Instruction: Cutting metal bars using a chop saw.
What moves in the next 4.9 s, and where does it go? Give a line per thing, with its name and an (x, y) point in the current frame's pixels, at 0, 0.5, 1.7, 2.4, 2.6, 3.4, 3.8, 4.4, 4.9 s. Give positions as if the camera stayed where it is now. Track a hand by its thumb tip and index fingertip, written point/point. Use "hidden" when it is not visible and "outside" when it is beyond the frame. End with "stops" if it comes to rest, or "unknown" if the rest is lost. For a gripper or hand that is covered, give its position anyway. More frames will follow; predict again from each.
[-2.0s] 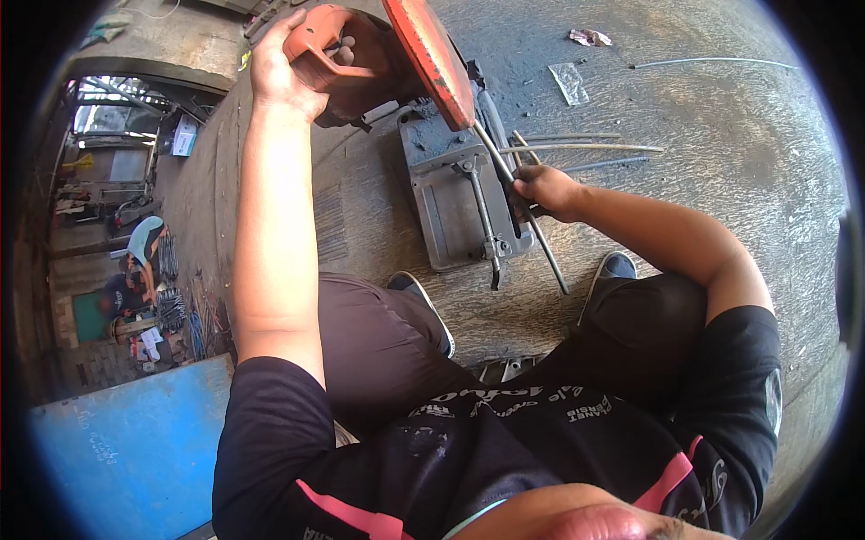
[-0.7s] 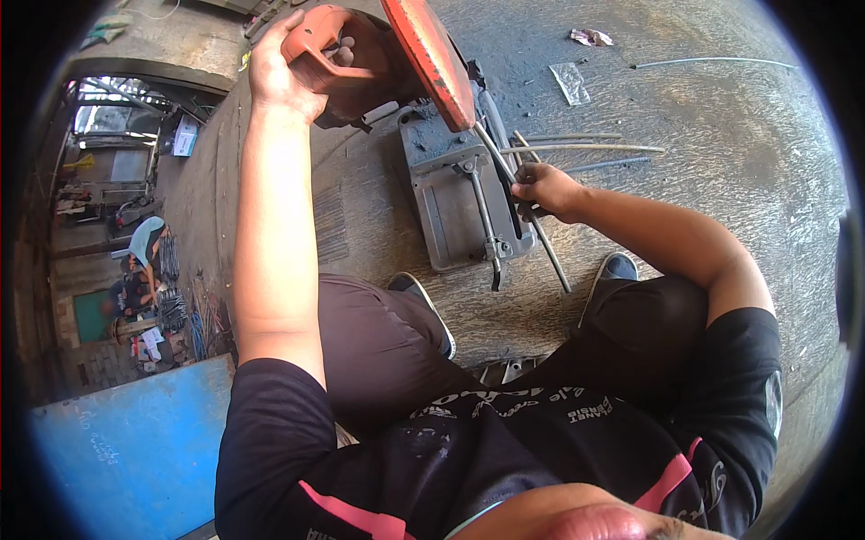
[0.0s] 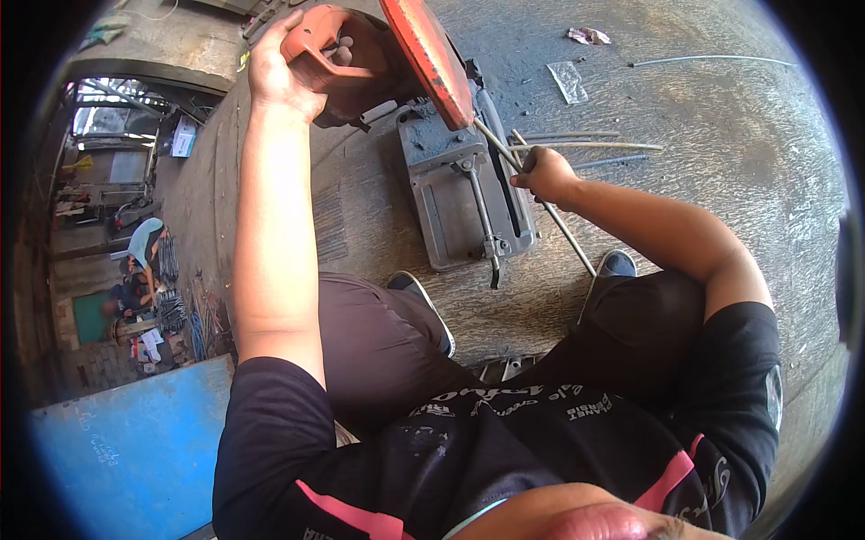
short round metal bar: (538, 193) (527, 204) (518, 203) (523, 201) (525, 205) (522, 218) (514, 220) (512, 216) (517, 209)
right hand: (513, 182)/(527, 177) (510, 188)/(518, 186) (509, 180)/(502, 190) (509, 173)/(508, 180) (510, 173)/(506, 182) (503, 176)/(500, 187) (497, 178)/(493, 194) (489, 181)/(492, 187) (496, 179)/(502, 181)

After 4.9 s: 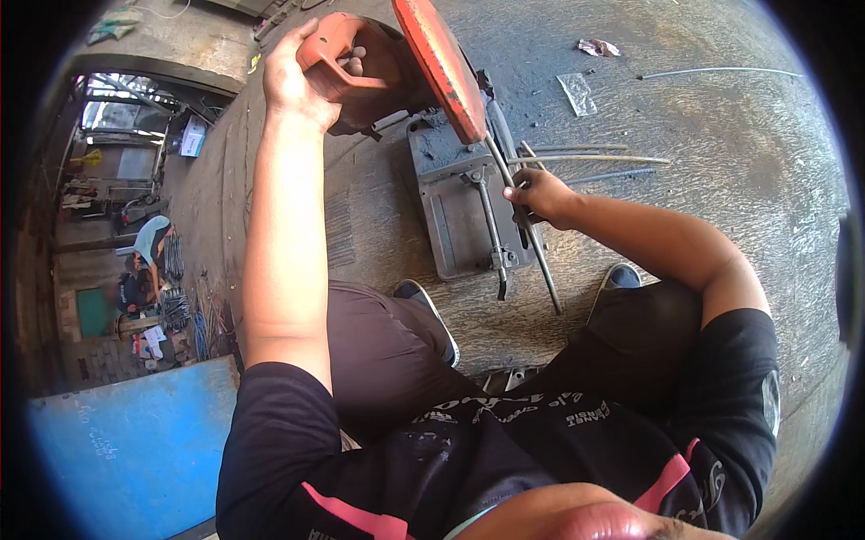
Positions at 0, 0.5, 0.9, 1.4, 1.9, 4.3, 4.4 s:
short round metal bar: (526, 221) (519, 222) (523, 219) (524, 220) (520, 226) (283, 241) (281, 241)
left hand: (310, 24)/(346, 24) (309, 26)/(345, 24) (310, 27)/(344, 26) (309, 27)/(344, 26) (308, 26)/(342, 24) (247, 220)/(258, 215) (247, 219)/(257, 213)
right hand: (506, 191)/(512, 193) (510, 189)/(503, 205) (507, 189)/(510, 196) (510, 185)/(508, 197) (504, 186)/(501, 203) (267, 224)/(293, 223) (265, 227)/(293, 222)

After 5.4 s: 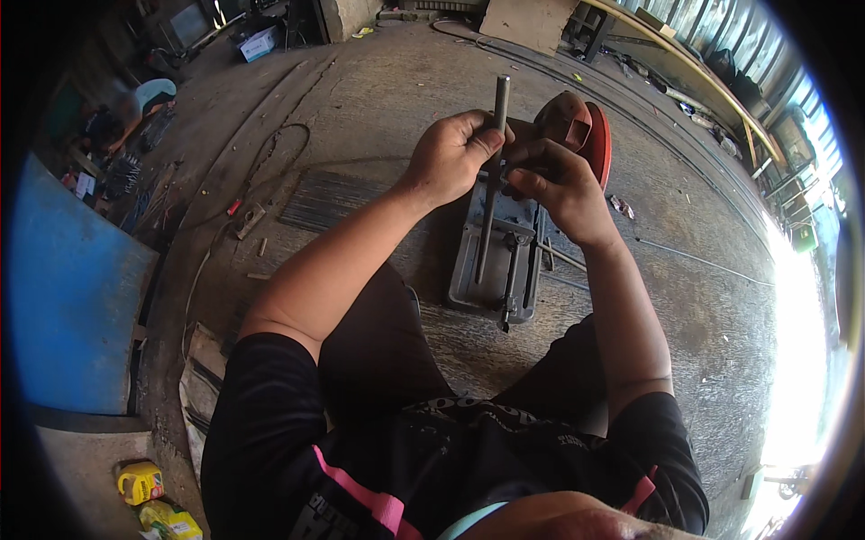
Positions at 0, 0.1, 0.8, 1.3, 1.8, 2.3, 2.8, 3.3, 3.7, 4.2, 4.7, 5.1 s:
short round metal bar: (492, 178) (492, 180) (504, 186) (515, 199) (517, 201) (520, 202) (520, 204) (517, 203) (518, 204) (518, 204) (503, 175) (481, 163)
left hand: (502, 132)/(507, 139) (503, 133)/(508, 139) (526, 161)/(530, 161) (536, 176)/(541, 175) (537, 182)/(536, 186) (541, 185)/(538, 187) (540, 186)/(538, 189) (537, 185)/(536, 189) (540, 187)/(537, 191) (541, 188)/(540, 189) (510, 123)/(514, 131) (494, 110)/(480, 120)
right hand: (515, 177)/(513, 163) (518, 179)/(514, 167) (544, 192)/(547, 186) (568, 186)/(620, 88) (559, 222)/(581, 105) (556, 236)/(582, 104) (556, 237)/(583, 104) (558, 237)/(579, 107) (554, 236)/(576, 112) (554, 232)/(591, 98) (515, 215)/(512, 169) (471, 217)/(479, 202)

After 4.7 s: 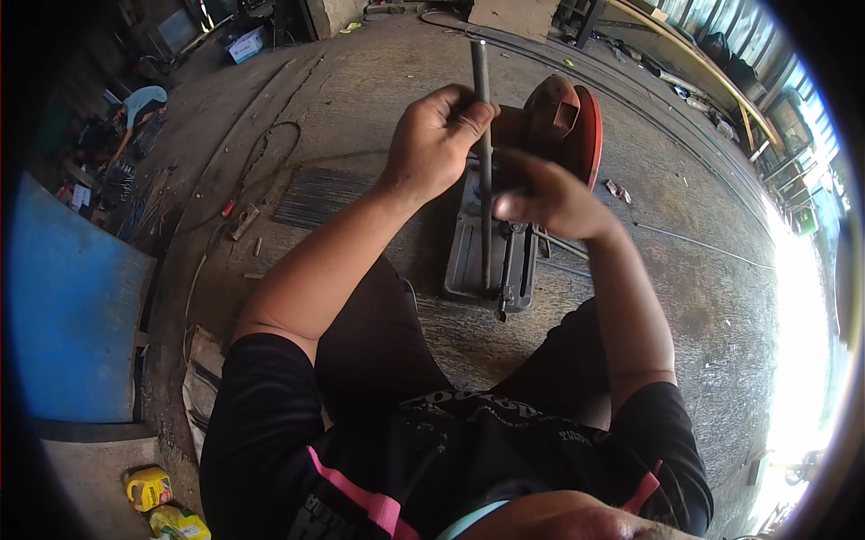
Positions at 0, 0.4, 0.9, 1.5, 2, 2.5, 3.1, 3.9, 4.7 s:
short round metal bar: (485, 162) (463, 151) (641, 119) (597, 221) (590, 217) (590, 216) (589, 216) (585, 216) (582, 215)
left hand: (489, 109)/(495, 117) (472, 97)/(460, 108) (518, 159)/(508, 154) (552, 133)/(549, 131) (531, 103)/(534, 99) (545, 118)/(548, 116) (549, 127)/(553, 125) (538, 121)/(545, 122) (515, 118)/(517, 117)
right hand: (500, 203)/(496, 156) (457, 207)/(466, 192) (648, 146)/(641, 163) (606, 220)/(612, 232) (595, 214)/(601, 225) (595, 213)/(600, 225) (590, 215)/(599, 219) stops

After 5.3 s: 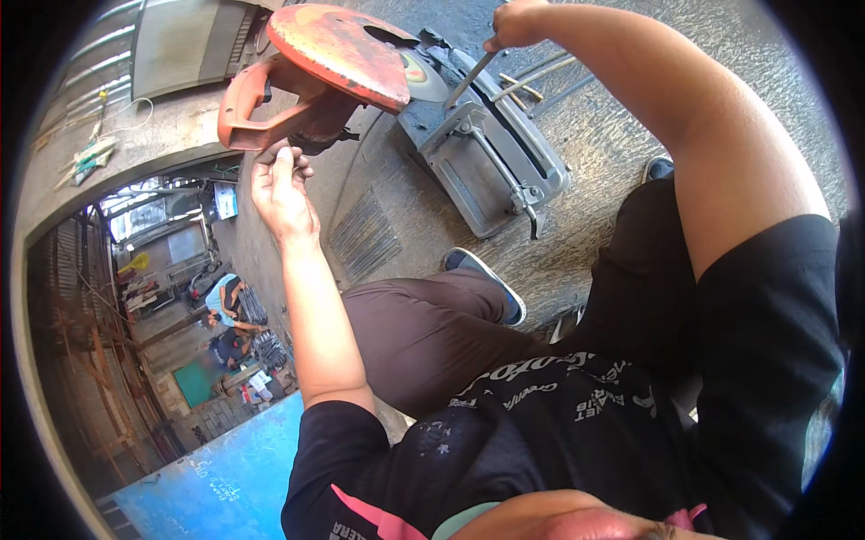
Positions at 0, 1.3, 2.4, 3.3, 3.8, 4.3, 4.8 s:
short round metal bar: (491, 54) (496, 36) (549, 43) (277, 282) (298, 261) (294, 310) (265, 268)
left hand: (284, 150)/(284, 143) (342, 158)/(345, 146) (325, 197)/(335, 179) (231, 285)/(247, 268) (196, 358)/(179, 283) (205, 366)/(182, 286) (190, 348)/(175, 286)
right hand: (490, 52)/(509, 40) (489, 30)/(520, 23) (537, 36)/(586, 42) (319, 301)/(329, 278) (351, 295)/(341, 288) (370, 281)/(360, 268) (269, 272)/(262, 266)

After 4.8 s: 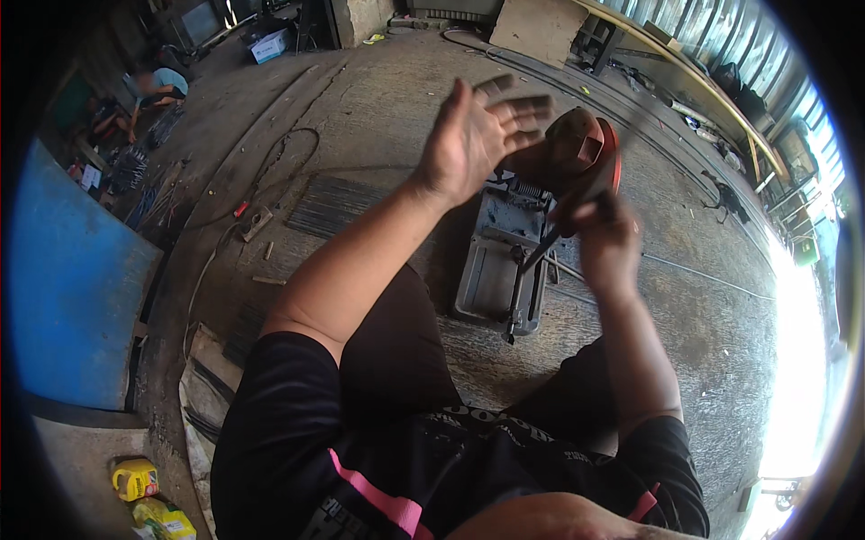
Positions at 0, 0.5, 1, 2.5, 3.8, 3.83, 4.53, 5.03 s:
short round metal bar: (581, 202) (565, 153) (551, 151) (328, 241) (334, 246) (336, 244) (332, 245) (329, 242)
left hand: (446, 77)/(528, 83) (395, 74)/(531, 45) (553, 123)/(557, 81) (316, 210)/(311, 216) (323, 227)/(308, 230) (325, 226)/(309, 229) (321, 225)/(307, 230) (377, 245)/(376, 244)
right hand: (582, 207)/(576, 197) (605, 166)/(589, 152) (583, 167)/(564, 165) (431, 232)/(432, 238) (428, 247)/(429, 251) (430, 247)/(431, 251) (431, 251)/(432, 256) (429, 258)/(430, 262)

